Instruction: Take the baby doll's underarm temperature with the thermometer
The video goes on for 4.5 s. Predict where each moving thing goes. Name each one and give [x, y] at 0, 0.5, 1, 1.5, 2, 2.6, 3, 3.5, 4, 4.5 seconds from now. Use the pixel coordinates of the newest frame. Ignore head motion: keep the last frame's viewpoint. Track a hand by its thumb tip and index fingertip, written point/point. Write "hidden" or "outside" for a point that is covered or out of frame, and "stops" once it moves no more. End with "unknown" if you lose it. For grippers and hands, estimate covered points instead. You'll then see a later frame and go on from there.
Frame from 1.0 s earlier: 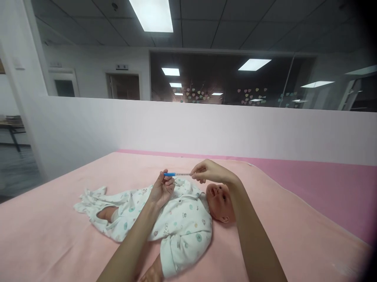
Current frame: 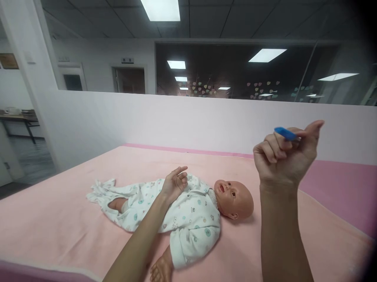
glass thermometer with blue cap: [290, 136] [215, 164] [251, 147] [266, 258] [255, 241] stops
left hand: [180, 168]/[185, 167] [180, 167]/[185, 167] [197, 180]/[199, 176] [208, 194]/[210, 195] [205, 187]/[207, 190] [199, 188]/[206, 191] [202, 192]/[203, 195] [204, 188]/[206, 187] [202, 187]/[207, 188] [202, 200]/[209, 187]
right hand: [258, 134]/[239, 135] [220, 146]/[221, 158] [239, 135]/[232, 145] [264, 254]/[249, 240] [260, 233]/[244, 223] [213, 198]/[206, 197] [210, 198]/[205, 195] [205, 196]/[199, 196] stops

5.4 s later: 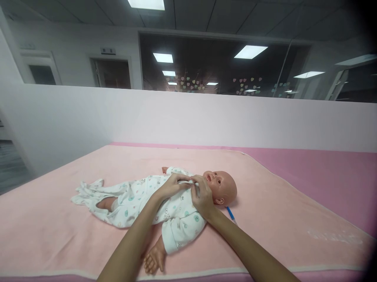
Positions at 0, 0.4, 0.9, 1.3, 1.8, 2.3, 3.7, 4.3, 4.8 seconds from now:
left hand: [191, 185]/[196, 180] [191, 186]/[195, 179] [190, 185]/[194, 181] [189, 183]/[193, 182] [188, 184]/[194, 183] [188, 184]/[194, 184] [192, 188]/[192, 190] [190, 188]/[195, 182] [190, 188]/[196, 179]

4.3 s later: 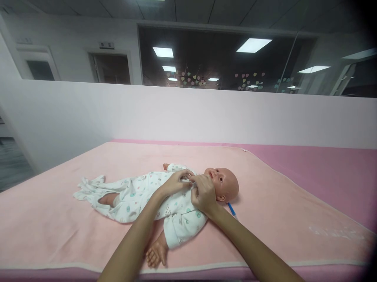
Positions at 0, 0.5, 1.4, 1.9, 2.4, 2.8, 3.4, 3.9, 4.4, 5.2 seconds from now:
left hand: [192, 184]/[196, 178] [191, 184]/[197, 175] [186, 183]/[189, 177] [182, 180]/[186, 176] [183, 181]/[187, 175] [182, 182]/[186, 170] [181, 189]/[185, 171] [180, 189]/[186, 176] [180, 184]/[186, 175] [167, 186]/[170, 185]
right hand: [197, 188]/[189, 182] [195, 187]/[189, 179] [196, 186]/[188, 180] [184, 187]/[183, 185] [183, 185]/[182, 187] [183, 186]/[182, 186] [184, 185]/[182, 185] [186, 185]/[184, 186] [182, 189]/[183, 186] [173, 189]/[175, 187]

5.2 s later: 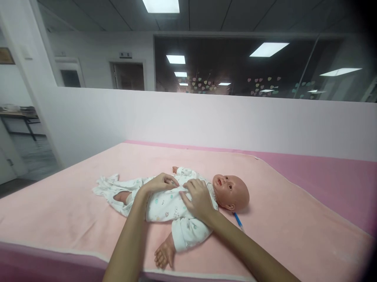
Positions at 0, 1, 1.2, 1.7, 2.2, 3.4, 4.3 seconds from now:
left hand: [176, 188]/[179, 187] [174, 188]/[180, 177] [174, 187]/[180, 176] [174, 188]/[179, 174] [173, 196]/[179, 175] [174, 194]/[181, 182] [175, 190]/[179, 184]

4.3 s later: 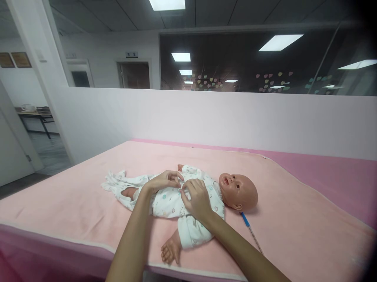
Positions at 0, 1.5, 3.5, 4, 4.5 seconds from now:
glass thermometer with blue cap: [252, 232] hidden [331, 66] [247, 124] [217, 145]
white patterned baby onesie: [176, 204] [184, 200] stops
left hand: [181, 187]/[185, 181] [192, 175]/[187, 185] [177, 165]/[180, 167] [171, 163]/[175, 167] [170, 163]/[173, 166]

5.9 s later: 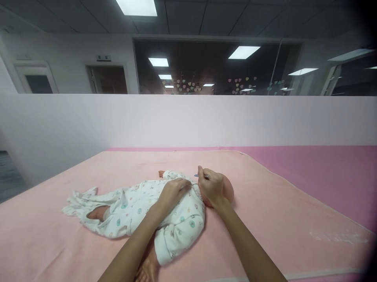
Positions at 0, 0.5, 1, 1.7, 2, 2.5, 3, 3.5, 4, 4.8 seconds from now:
glass thermometer with blue cap: [200, 175] [199, 174] [244, 209] [241, 241] stops
white patterned baby onesie: [168, 216] [167, 216] [162, 213] [151, 218] [152, 219] [156, 215] stops
left hand: [189, 186]/[194, 187] [189, 188]/[192, 189] [176, 195]/[174, 193] [170, 194]/[169, 194] [168, 195]/[165, 196] [168, 192]/[172, 188] [170, 192]/[169, 193] [169, 195]/[170, 193] [168, 193]/[170, 192] [169, 191]/[170, 191]
right hand: [200, 169]/[206, 184] [201, 170]/[203, 183] [241, 215]/[238, 205] [183, 199]/[179, 198] [173, 196]/[167, 193] [176, 190]/[170, 191] [174, 193]/[170, 193] stops

